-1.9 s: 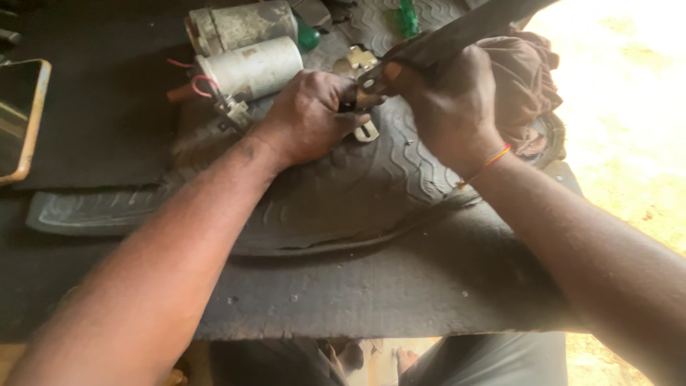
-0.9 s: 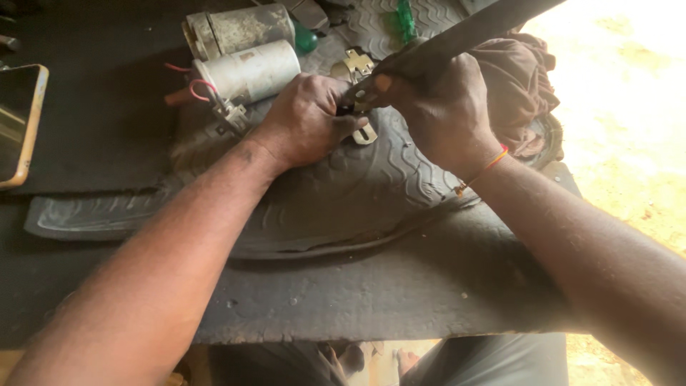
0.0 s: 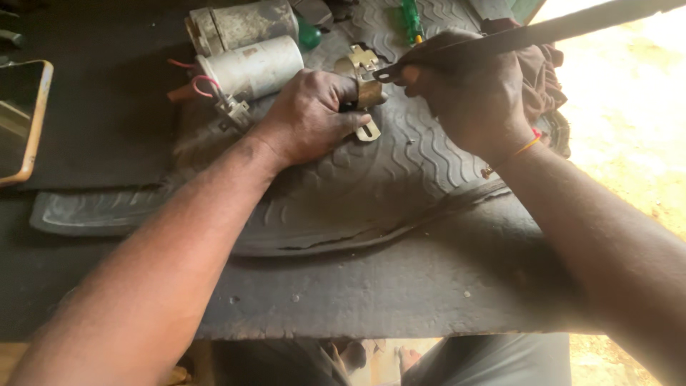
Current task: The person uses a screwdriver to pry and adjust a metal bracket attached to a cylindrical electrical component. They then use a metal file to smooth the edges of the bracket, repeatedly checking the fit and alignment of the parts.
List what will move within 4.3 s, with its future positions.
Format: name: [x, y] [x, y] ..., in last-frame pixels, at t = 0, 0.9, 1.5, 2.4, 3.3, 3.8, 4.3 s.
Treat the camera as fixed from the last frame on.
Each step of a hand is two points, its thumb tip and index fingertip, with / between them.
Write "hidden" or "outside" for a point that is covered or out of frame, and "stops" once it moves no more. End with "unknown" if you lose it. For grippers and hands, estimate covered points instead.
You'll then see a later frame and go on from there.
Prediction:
long flat hacksaw blade: [531, 35] [520, 143] [513, 215] [518, 209] [517, 213] [518, 211] [516, 217]
right hand: [403, 82]/[401, 76] [389, 95]/[390, 84] [372, 110]/[372, 94] [375, 107]/[375, 93] [370, 104]/[370, 90] stops

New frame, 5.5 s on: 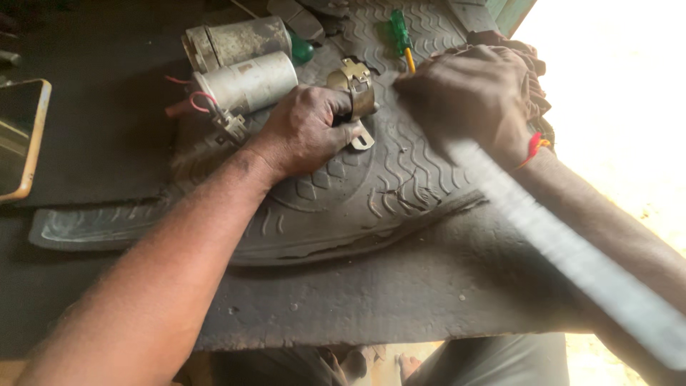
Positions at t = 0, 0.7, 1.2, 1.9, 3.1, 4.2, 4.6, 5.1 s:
long flat hacksaw blade: [541, 227] [534, 120] [512, 132] [511, 137] [497, 115] [491, 83] [498, 123] [502, 86]
left hand: [360, 129]/[357, 117] [364, 105]/[357, 118] [365, 102]/[338, 119] [367, 90]/[335, 109] [372, 94]/[353, 56] [376, 97]/[354, 66] stops
right hand: [404, 81]/[405, 98] [408, 95]/[411, 85] [396, 133]/[393, 121] [397, 130]/[388, 121] [381, 135]/[381, 133] [392, 143]/[388, 136] [378, 142]/[380, 137] [398, 115]/[399, 106]

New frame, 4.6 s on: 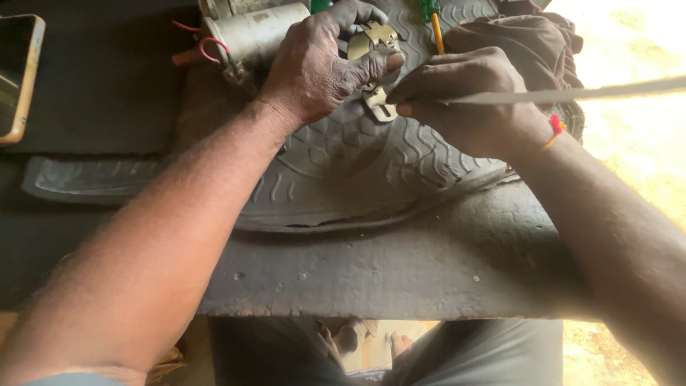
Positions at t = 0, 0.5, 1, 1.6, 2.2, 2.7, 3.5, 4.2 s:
brass-colored metal clamp bracket: [377, 66] [377, 66] [374, 68] [387, 71] [388, 80] [379, 72] stops
long flat hacksaw blade: [536, 96] [546, 55] [568, 23] [561, 28] [578, 85] [505, 25] [542, 45] [553, 38]
left hand: [399, 62]/[380, 25] [400, 61]/[380, 24] [396, 62]/[385, 10] [400, 83]/[386, 17] [386, 63]/[405, 35] [408, 62]/[393, 33] [403, 44]/[397, 29] [401, 45]/[396, 29]
right hand: [400, 112]/[404, 106] [426, 83]/[428, 72] [459, 47]/[452, 38] [441, 49]/[447, 47] [446, 61]/[440, 55] [431, 69]/[437, 56] [418, 85]/[428, 78] [432, 78]/[438, 71]

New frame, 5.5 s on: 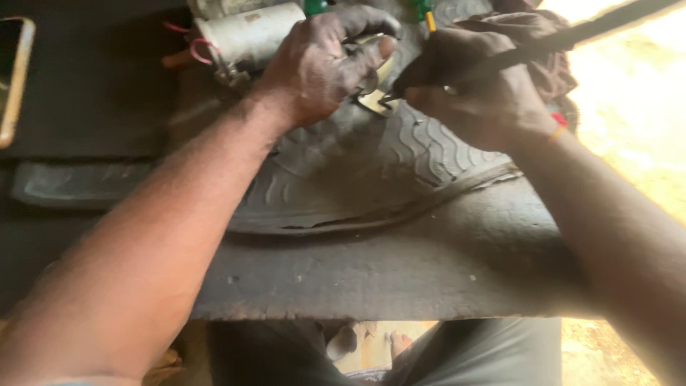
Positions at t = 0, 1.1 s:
long flat hacksaw blade: [536, 49] [534, 66]
right hand: [415, 95]/[421, 83] [403, 104]/[404, 85]

